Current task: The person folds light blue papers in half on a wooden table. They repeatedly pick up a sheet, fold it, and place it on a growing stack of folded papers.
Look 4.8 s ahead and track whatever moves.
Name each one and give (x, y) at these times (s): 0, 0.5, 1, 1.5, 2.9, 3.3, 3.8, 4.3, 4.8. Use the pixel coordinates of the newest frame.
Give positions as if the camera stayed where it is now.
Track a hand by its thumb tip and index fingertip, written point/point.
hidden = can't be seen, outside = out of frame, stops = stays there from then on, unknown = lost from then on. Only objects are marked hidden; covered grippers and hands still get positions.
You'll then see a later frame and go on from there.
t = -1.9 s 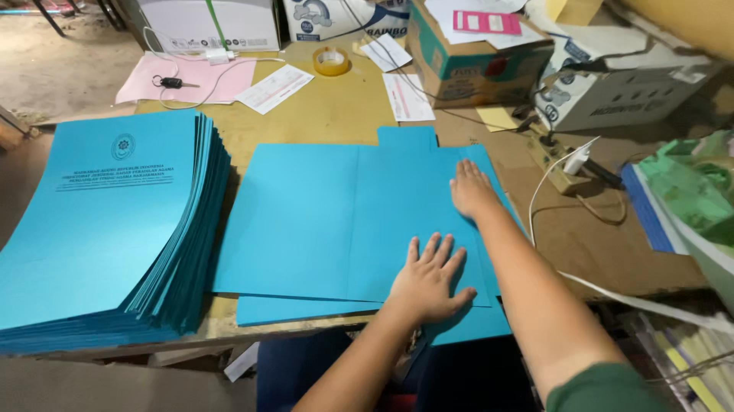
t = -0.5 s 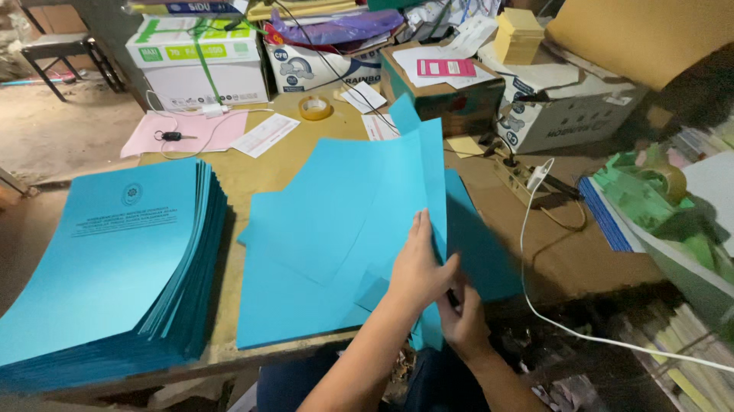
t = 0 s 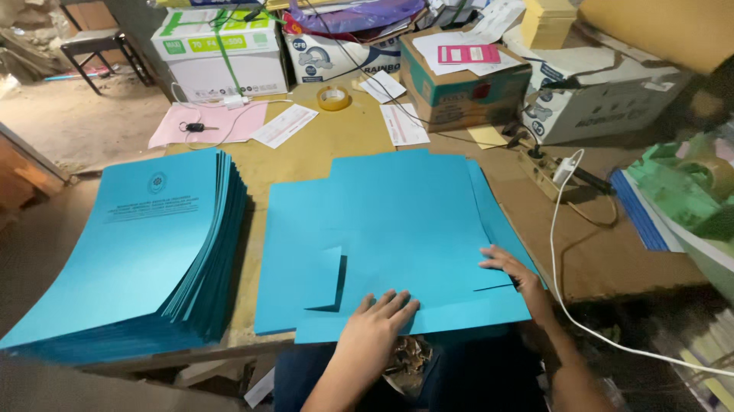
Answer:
light blue paper folder: (407, 240) (429, 263) (409, 250) (400, 255) (444, 196) (431, 211) (200, 151) (148, 229) (144, 228)
left hand: (387, 334)/(417, 300) (324, 273)/(308, 297) (339, 262)/(318, 222) (357, 229)/(343, 211) (368, 251)/(370, 271) (369, 252)/(365, 242) (79, 285)/(40, 251) (47, 289)/(41, 275) (32, 266)/(56, 285)
right hand: (512, 271)/(479, 267) (521, 243)/(517, 254) (469, 244)/(478, 221) (394, 223)/(402, 200) (462, 242)/(476, 208) (473, 247)/(471, 250) (282, 249)/(281, 213) (179, 265)/(209, 223) (158, 257)/(204, 233)

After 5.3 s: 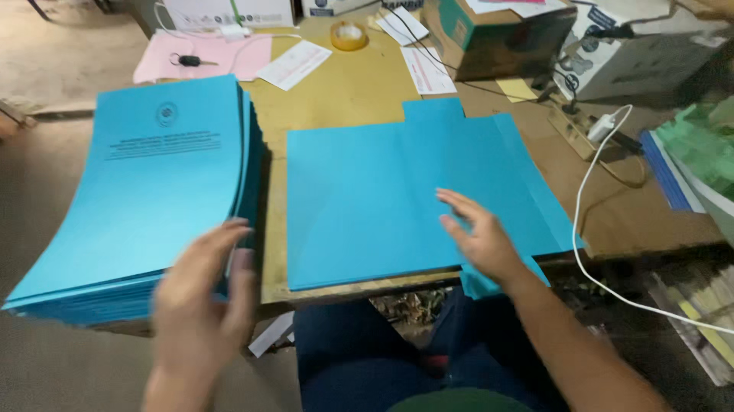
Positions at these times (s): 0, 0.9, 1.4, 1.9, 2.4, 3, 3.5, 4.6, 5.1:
light blue paper folder: (407, 197) (421, 202) (416, 202) (417, 202) (412, 202) (426, 195) (398, 189) stops
left hand: (246, 259)/(248, 229) (479, 297)/(479, 243) (479, 295)/(473, 244) (480, 291)/(475, 229) (478, 272)/(478, 245) (485, 253)/(499, 237) (472, 296)/(482, 255) (475, 217)/(465, 192) (472, 216)/(459, 188)
right hand: (443, 218)/(435, 195) (530, 291)/(520, 264) (524, 298)/(515, 265) (522, 249)/(517, 230) (507, 262)/(505, 242) (629, 217)/(606, 199) (502, 257)/(483, 234) (474, 152)/(487, 136) (493, 257)/(506, 233)

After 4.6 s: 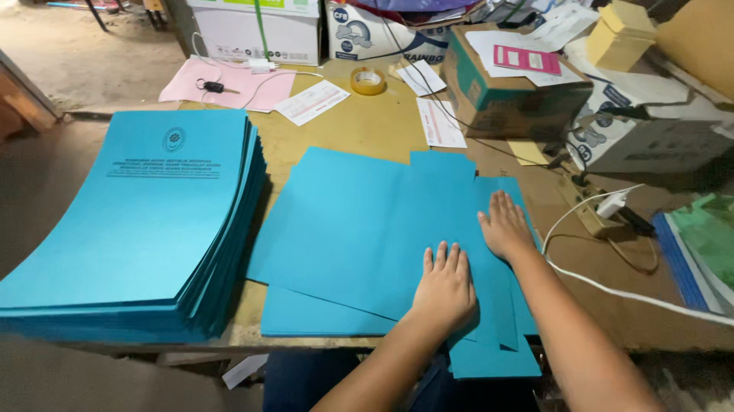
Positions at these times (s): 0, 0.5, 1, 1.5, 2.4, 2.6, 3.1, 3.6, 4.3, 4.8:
light blue paper folder: (390, 238) (392, 241) (392, 239) (434, 241) (439, 256) (427, 265) (429, 272) (433, 272) (437, 270) (364, 192)
left hand: (469, 284)/(463, 255) (467, 281)/(457, 250) (481, 270)/(476, 250) (447, 359)/(475, 296) (350, 242)/(345, 238) (349, 252)/(315, 218) (385, 248)/(369, 220) (378, 252)/(356, 225) (356, 328)/(375, 317) (193, 276)/(214, 296)
right hand: (479, 213)/(494, 198) (484, 330)/(502, 305) (503, 281)/(497, 270) (555, 350)/(555, 354) (522, 247)/(527, 244) (501, 252)/(517, 238) (403, 264)/(400, 235) (483, 284)/(498, 257) (569, 313)/(554, 290) (450, 298)/(440, 283)

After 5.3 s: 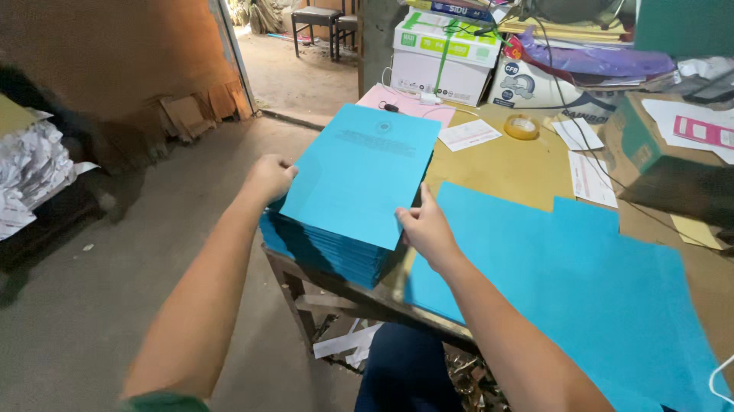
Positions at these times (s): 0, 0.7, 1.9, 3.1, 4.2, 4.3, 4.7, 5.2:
light blue paper folder: (550, 280) (550, 280) (579, 285) (571, 288) (571, 283) (559, 283) (561, 285) (546, 265)
left hand: (296, 171)/(293, 172) (303, 182)/(291, 188) (593, 382)/(587, 338) (623, 360)/(624, 358) (638, 376)/(630, 362) (640, 376)/(630, 361) outside/(638, 380) (627, 381)/(623, 353)
right hand: (400, 212)/(424, 188) (403, 232)/(420, 216) (662, 381)/(655, 367) outside (717, 382)/(703, 376) (707, 389)/(710, 409) (732, 407)/outside (632, 392)/(612, 367)

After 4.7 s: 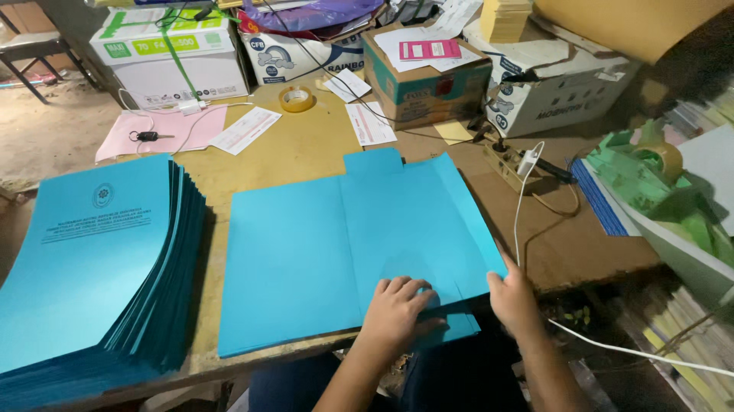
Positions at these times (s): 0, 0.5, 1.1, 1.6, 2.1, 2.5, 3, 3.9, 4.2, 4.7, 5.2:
light blue paper folder: (353, 246) (327, 239) (330, 237) (324, 236) (324, 242) (359, 213) (361, 247) (369, 270) (370, 226) (363, 248) (362, 248)
left hand: (443, 323)/(434, 294) (418, 307)/(414, 281) (433, 305)/(427, 273) (415, 280)/(401, 251) (406, 279)/(398, 252) (411, 274)/(400, 228) (373, 342)/(396, 301) (234, 302)/(253, 270) (288, 239)/(275, 235) (328, 247)/(312, 221) (325, 226)/(301, 209)
right hand: (495, 273)/(496, 241) (434, 307)/(418, 293) (421, 193)/(429, 174) (429, 265)/(435, 235) (428, 251)/(448, 234) (428, 308)/(404, 291) (471, 270)/(485, 227) (472, 250)/(481, 269) (462, 220)/(467, 221) (434, 244)/(428, 225) (364, 217)/(374, 194)

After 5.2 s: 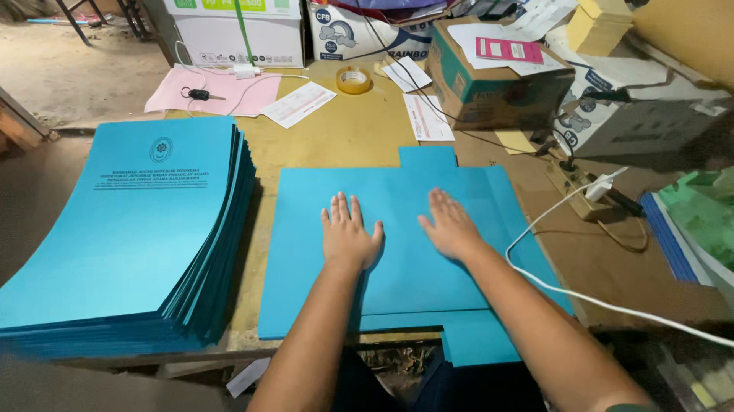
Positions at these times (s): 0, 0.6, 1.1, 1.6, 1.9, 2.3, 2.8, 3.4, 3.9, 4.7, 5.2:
light blue paper folder: (419, 254) (429, 255) (435, 258) (427, 273) (459, 264) (342, 186) (117, 201) (143, 213) (127, 216) stops
light blue paper folder: (384, 187) (384, 187) (384, 187) (384, 187) (384, 187) (384, 187) (384, 187) (384, 187) (384, 187) (420, 253) (421, 244)
left hand: (380, 224)/(354, 202) (372, 288)/(359, 257) (398, 313)/(370, 263) (398, 345)/(388, 286) (340, 329)/(362, 303) (190, 329)/(216, 295) outside (29, 279)/(38, 283) (357, 299)/(367, 284) (466, 335)/(450, 289) (476, 301)/(477, 265)
right hand: (419, 220)/(431, 197) (495, 289)/(509, 263) (506, 256)/(515, 259) (517, 279)/(520, 257) (586, 277)/(565, 253) (369, 375)/(354, 306) (201, 242)/(166, 235) (260, 276)/(201, 256) (501, 327)/(490, 312) (508, 310)/(493, 296) (506, 313)/(495, 306)

